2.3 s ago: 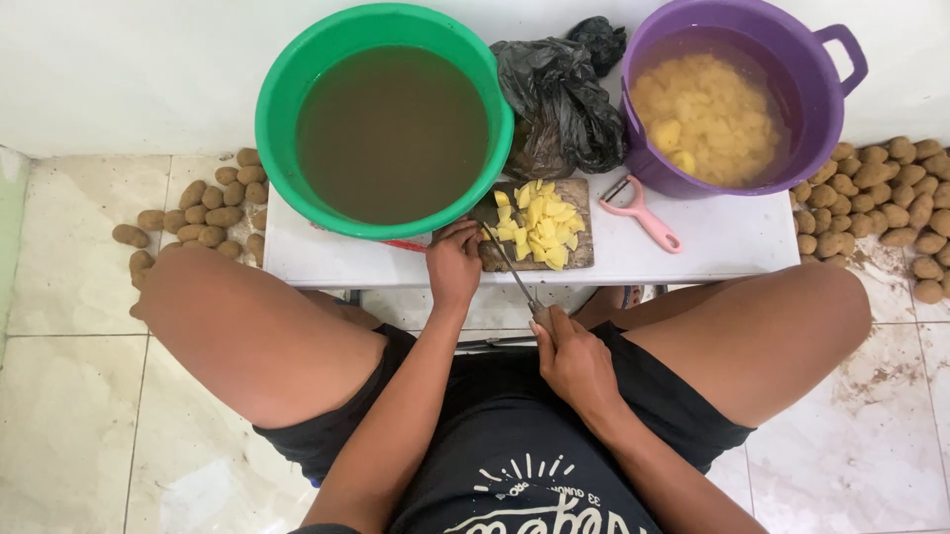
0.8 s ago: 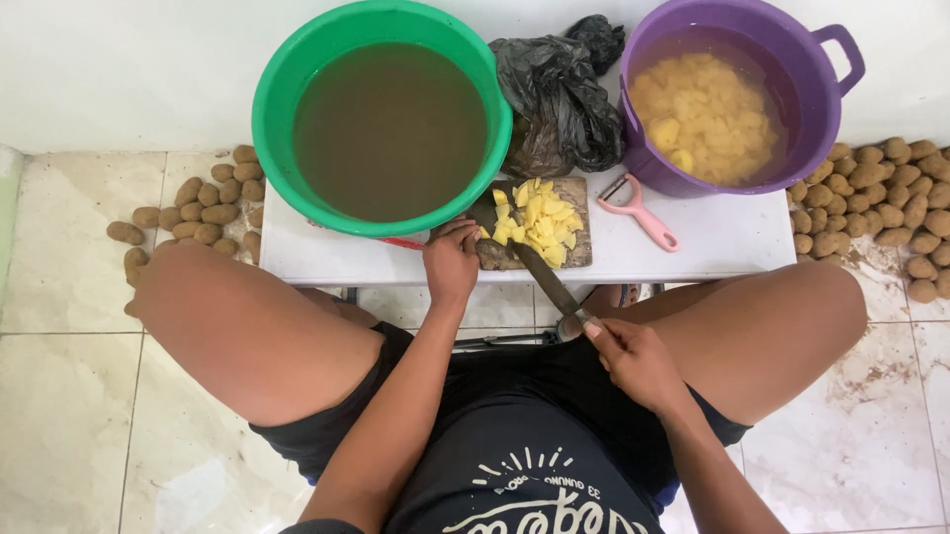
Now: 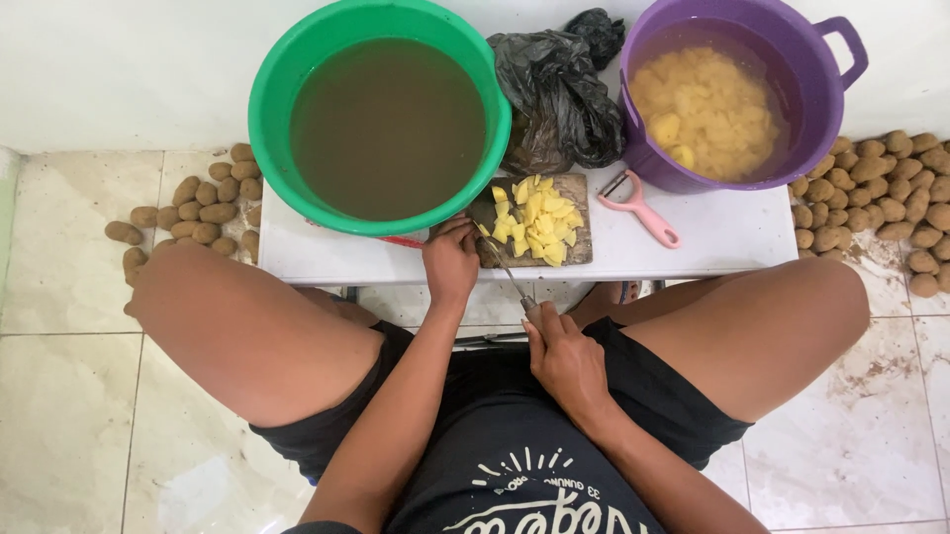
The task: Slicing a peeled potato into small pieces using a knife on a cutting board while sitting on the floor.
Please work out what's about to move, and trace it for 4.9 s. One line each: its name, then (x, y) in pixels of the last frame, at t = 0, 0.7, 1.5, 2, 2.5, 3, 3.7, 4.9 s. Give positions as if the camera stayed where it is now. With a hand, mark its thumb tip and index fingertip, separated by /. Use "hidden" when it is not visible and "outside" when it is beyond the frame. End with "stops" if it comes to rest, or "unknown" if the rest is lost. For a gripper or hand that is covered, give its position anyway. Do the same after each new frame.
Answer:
kitchen knife: (515, 282) (530, 294) (518, 288) (509, 277) (509, 272) (531, 292) (518, 284) (531, 287)
right hand: (527, 325)/(544, 300) (548, 344)/(563, 321) (532, 327)/(549, 304) (526, 324)/(543, 299) (522, 317)/(540, 294) (548, 333)/(560, 322) (532, 326)/(547, 301) (562, 313)/(560, 342)

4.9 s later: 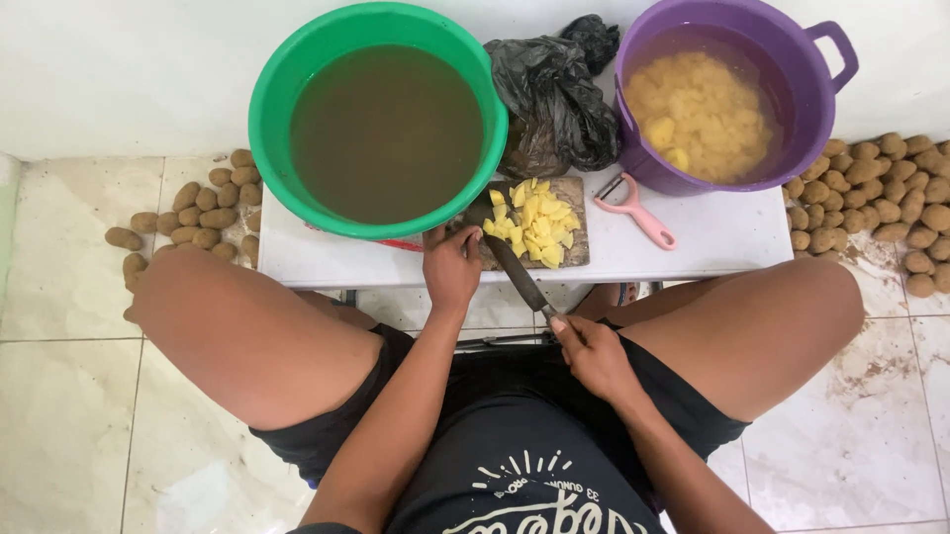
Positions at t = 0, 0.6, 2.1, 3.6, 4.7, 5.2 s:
kitchen knife: (528, 289) (584, 285) (564, 288) (528, 258) (605, 252) (557, 250)
long peeled potato wedge: (497, 199) (500, 205) (470, 217) (473, 229) stops
left hand: (477, 234)/(478, 230) (566, 254)/(519, 201) (484, 234)/(488, 214) (474, 239)/(474, 224) (468, 234)/(472, 221) (478, 245)/(475, 230)
right hand: (559, 315)/(557, 344) (606, 312)/(611, 287) (590, 338)/(596, 310) (542, 299)/(550, 277) (627, 262)/(612, 241) (589, 294)/(588, 261)

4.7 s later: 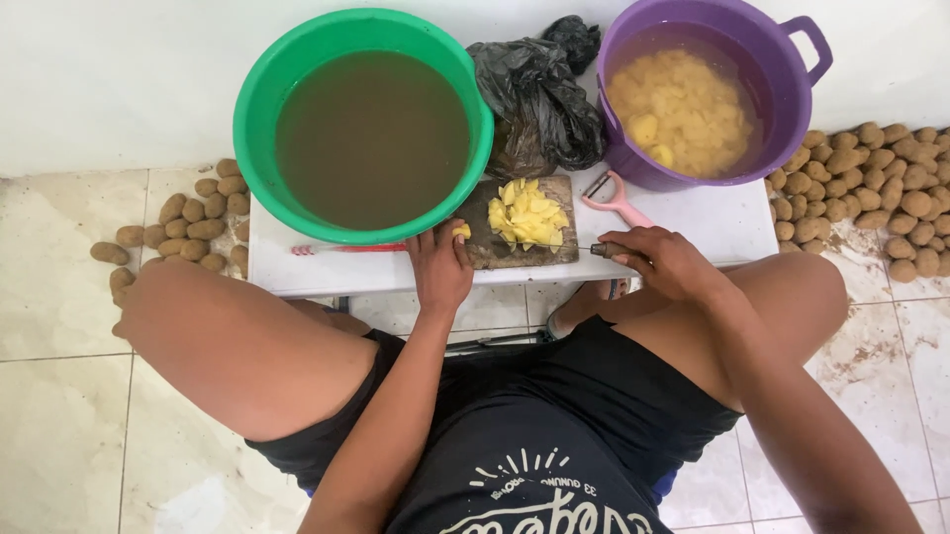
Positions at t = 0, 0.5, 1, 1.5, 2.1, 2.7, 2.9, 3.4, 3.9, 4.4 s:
kitchen knife: (597, 249) (549, 250) (525, 254) (522, 280) (549, 272) (592, 268) (572, 264) (528, 269) (509, 263) (509, 261)
long peeled potato wedge: (462, 231) (465, 237) (470, 237) (470, 235) (470, 234) (470, 233) (470, 233) (468, 238) (477, 228) (487, 226)
left hand: (460, 236)/(463, 223) (470, 248)/(467, 232) (465, 241)/(465, 234) (465, 240)/(465, 231) (519, 245)/(493, 212) (508, 221)/(501, 208) (470, 234)/(468, 224) (476, 249)/(468, 230) (478, 238)/(477, 223) (483, 225)/(482, 220)
right hand: (619, 259)/(604, 238) (583, 292)/(580, 259) (545, 299)/(548, 267) (541, 334)/(545, 298) (563, 313)/(569, 281) (615, 324)/(630, 294) (592, 319)/(599, 294) (552, 315)/(557, 297) (522, 313)/(533, 285) (518, 312)/(534, 274)

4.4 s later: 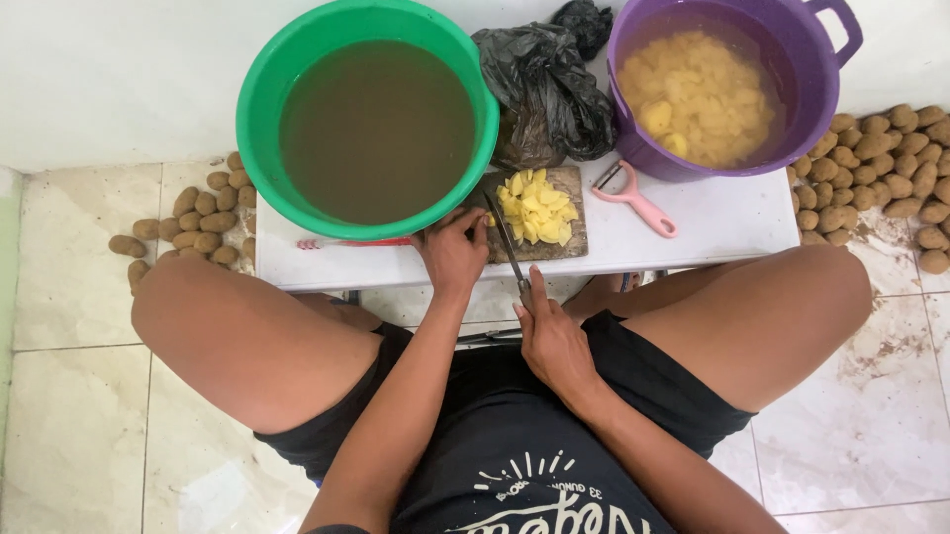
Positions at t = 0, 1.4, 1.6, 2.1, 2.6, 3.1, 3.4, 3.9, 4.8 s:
kitchen knife: (511, 255) (509, 262) (509, 263) (511, 273) (534, 277) (512, 268) (505, 263) (529, 288) (508, 269)
right hand: (520, 307)/(536, 269) (515, 315)/(529, 281) (518, 319)/(532, 283) (515, 318)/(530, 286) (550, 325)/(560, 296) (523, 318)/(535, 285) (512, 305)/(524, 274) (549, 337)/(557, 311) (521, 317)/(531, 286)

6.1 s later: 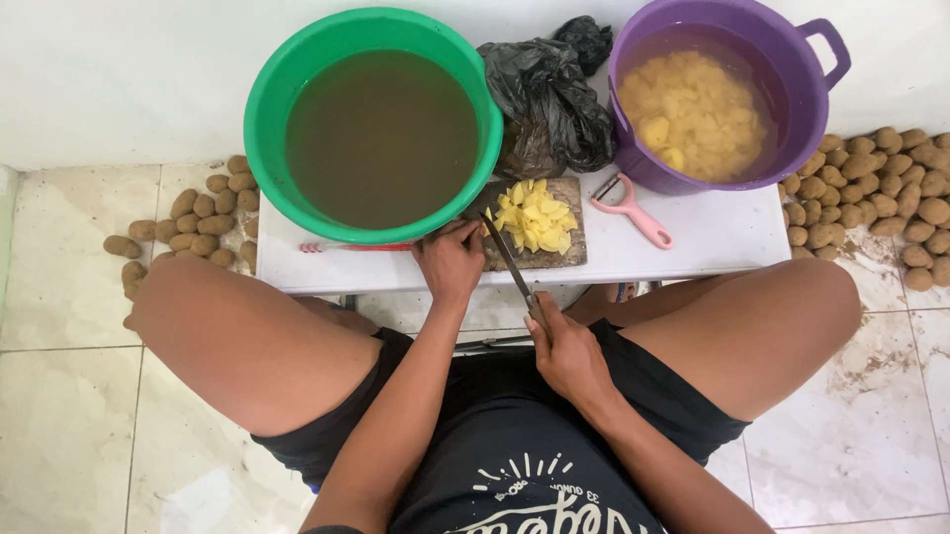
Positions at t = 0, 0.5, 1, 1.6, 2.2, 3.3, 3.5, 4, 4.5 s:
kitchen knife: (515, 273) (512, 273) (509, 267) (539, 292) (512, 278) (530, 289) (538, 288) (522, 277) (515, 281)
right hand: (533, 320)/(541, 290) (524, 327)/(535, 294) (521, 315)/(532, 284) (565, 337)/(571, 312) (530, 328)/(536, 295) (545, 338)/(555, 308) (565, 323)/(565, 310) (538, 324)/(549, 295) (528, 324)/(538, 292)

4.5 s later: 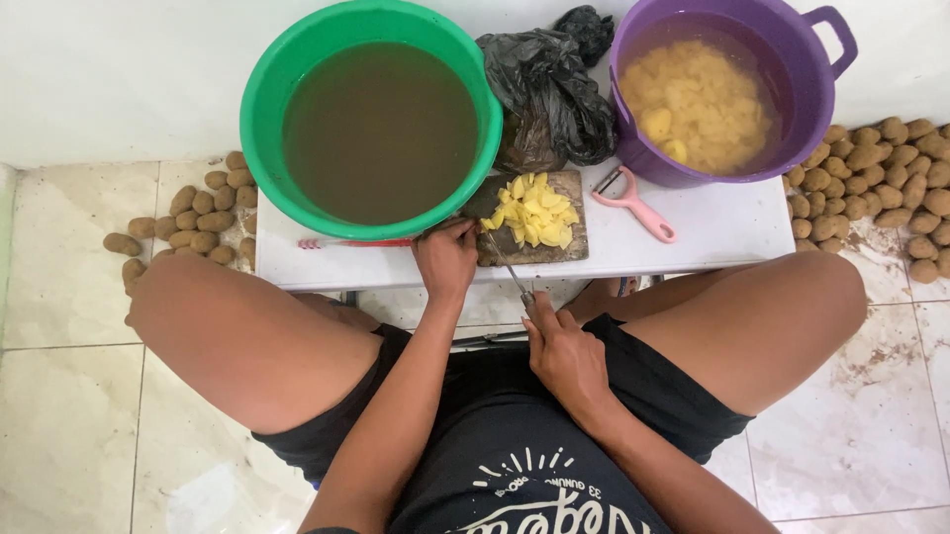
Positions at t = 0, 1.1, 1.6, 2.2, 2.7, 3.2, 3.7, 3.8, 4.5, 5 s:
kitchen knife: (515, 279) (547, 281) (516, 279) (513, 273) (545, 288) (531, 279) (514, 274) (513, 276) (520, 280) (544, 284)
right hand: (528, 322)/(539, 290) (564, 326)/(576, 306) (531, 323)/(542, 292) (529, 323)/(543, 291) (579, 321)/(571, 316) (552, 324)/(565, 303) (531, 324)/(543, 297) (533, 328)/(542, 299) (538, 334)/(552, 307) (563, 326)/(576, 313)

